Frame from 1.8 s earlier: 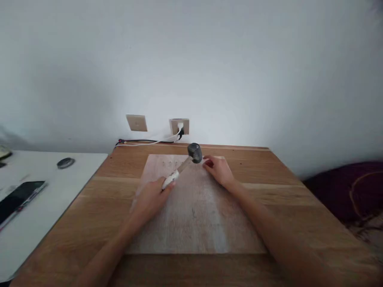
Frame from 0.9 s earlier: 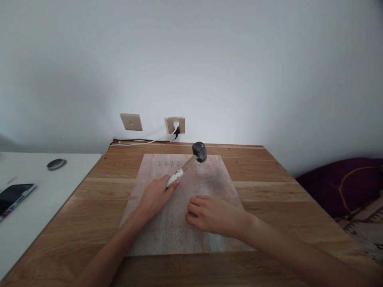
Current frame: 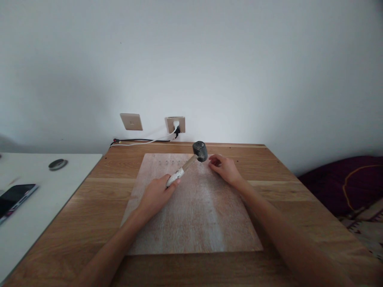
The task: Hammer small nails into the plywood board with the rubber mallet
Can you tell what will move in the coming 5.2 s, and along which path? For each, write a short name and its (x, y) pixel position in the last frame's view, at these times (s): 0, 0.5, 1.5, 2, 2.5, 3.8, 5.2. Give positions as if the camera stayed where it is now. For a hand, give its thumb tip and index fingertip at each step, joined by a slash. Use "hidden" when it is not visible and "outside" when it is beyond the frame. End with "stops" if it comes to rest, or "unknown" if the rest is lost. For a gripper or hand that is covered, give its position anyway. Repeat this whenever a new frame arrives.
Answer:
rubber mallet with black head and white handle: (186, 166) (195, 169) (206, 195) stops
plywood board: (187, 197) (187, 197) (189, 199) (255, 199) (246, 196) (188, 193) (188, 193)
left hand: (177, 180)/(171, 188) (185, 182)/(179, 187) (141, 203)/(141, 198) (220, 217)/(217, 201) (216, 216)/(214, 201) (164, 160)/(169, 163) (174, 161)/(175, 163)
right hand: (211, 164)/(208, 161) (223, 168)/(222, 156) (238, 228)/(235, 214) unknown

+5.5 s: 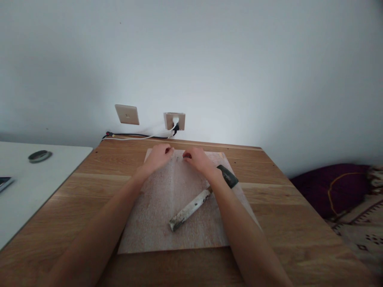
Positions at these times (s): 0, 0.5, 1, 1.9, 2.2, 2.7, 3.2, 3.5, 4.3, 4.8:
rubber mallet with black head and white handle: (204, 196) (204, 196) (204, 196) (204, 196) (204, 196) (204, 196) (204, 196) (204, 196) (234, 203) (238, 199)
bunch of small nails: hidden hidden (177, 158) (180, 161) (183, 166) (187, 175) (181, 178) stops
left hand: (173, 150)/(171, 157) (177, 159)/(178, 160) (180, 152)/(179, 155) (184, 153)/(185, 152) (191, 173)/(187, 176) (186, 178)/(190, 181) (164, 164)/(167, 162) (168, 171)/(170, 170) (167, 172)/(169, 172) (189, 160)/(192, 161)
right hand: (186, 158)/(183, 157) (191, 154)/(185, 153) (189, 149)/(183, 149) (193, 141)/(189, 139) (196, 142)/(191, 139) (194, 146)/(189, 141) (219, 141)/(210, 128) (200, 175)/(198, 169) (229, 220)/(243, 188) (237, 206)/(233, 198)

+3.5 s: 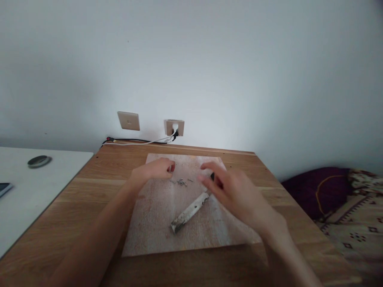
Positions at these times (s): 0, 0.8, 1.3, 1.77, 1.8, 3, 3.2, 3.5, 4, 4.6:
rubber mallet with black head and white handle: (202, 199) (232, 205) (235, 201) (239, 203) (239, 203) (238, 193) (236, 193) (235, 192) (234, 193) (227, 186)
left hand: (168, 175)/(170, 174) (168, 177)/(169, 176) (189, 165)/(191, 166) (210, 165)/(213, 166) (210, 165)/(213, 165) (189, 181)/(190, 178) (192, 173)/(194, 174) (200, 164)/(200, 168) (201, 163)/(202, 167) (202, 165)/(205, 163)
right hand: (201, 178)/(199, 173) (227, 220)/(239, 191) (234, 208)/(230, 200) (237, 206)/(233, 199) (237, 206)/(232, 199) (235, 197)/(233, 188) (233, 198)/(231, 188) (232, 197)/(230, 188) (231, 196)/(228, 187) (226, 191)/(222, 182)

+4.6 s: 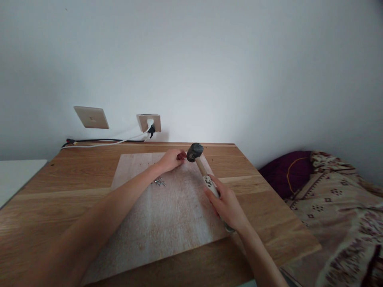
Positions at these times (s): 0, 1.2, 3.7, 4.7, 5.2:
rubber mallet with black head and white handle: (208, 181) (208, 183) (192, 181) stops
left hand: (183, 161)/(186, 159) (174, 160)/(176, 159) (169, 162)/(172, 158) (153, 182)/(154, 183) (156, 164)/(161, 164)
right hand: (205, 187)/(203, 177) (205, 190)/(203, 180) (191, 187)/(188, 177) stops

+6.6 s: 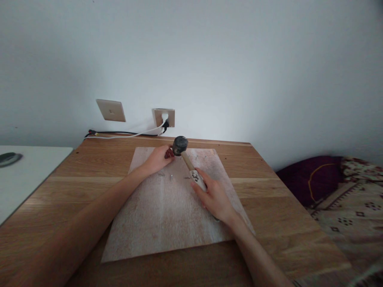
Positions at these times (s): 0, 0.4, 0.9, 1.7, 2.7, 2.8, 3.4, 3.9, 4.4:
rubber mallet with black head and white handle: (194, 175) (193, 176) (208, 169) (202, 173) (186, 177) (186, 177) (188, 177) (194, 172) (192, 173)
left hand: (173, 159)/(174, 154) (171, 159)/(175, 152) (185, 179)/(188, 179) (166, 157)/(169, 157) (166, 159)/(169, 151) (165, 159)/(168, 151) (162, 160)/(161, 162) (173, 179)/(174, 181) (161, 157)/(162, 157)
right hand: (193, 182)/(191, 170) (193, 184)/(190, 172) (203, 175)/(204, 166) (197, 180)/(196, 171) (184, 185)/(184, 173) (184, 185)/(183, 173) (187, 185)/(185, 172) (190, 179)/(191, 168) (188, 181)/(189, 170)

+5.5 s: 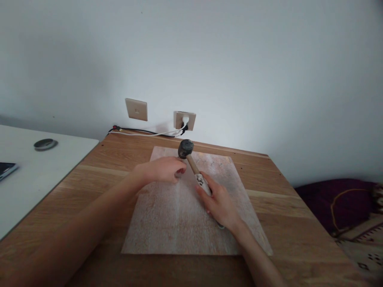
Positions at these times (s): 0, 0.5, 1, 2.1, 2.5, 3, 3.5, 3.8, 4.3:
rubber mallet with black head and white handle: (199, 178) (203, 177) (200, 178) (229, 212) (219, 205) (286, 215) stops
plywood board: (194, 195) (194, 195) (194, 195) (194, 195) (194, 195) (194, 195) (217, 197) (257, 205) (251, 201)
left hand: (175, 179)/(178, 180) (168, 154)/(169, 154) (171, 158)/(173, 158) (171, 160)/(173, 152) (172, 158)/(172, 150) (175, 202)/(178, 188) (181, 228)/(186, 209) (235, 250)/(237, 222) (230, 247)/(231, 223)
right hand: (197, 185)/(196, 174) (201, 184)/(200, 173) (198, 186)/(196, 175) (228, 209)/(221, 205) (214, 206)/(220, 192) (225, 214)/(225, 202) (273, 232)/(266, 220) (324, 245)/(312, 230) (319, 248)/(309, 235)

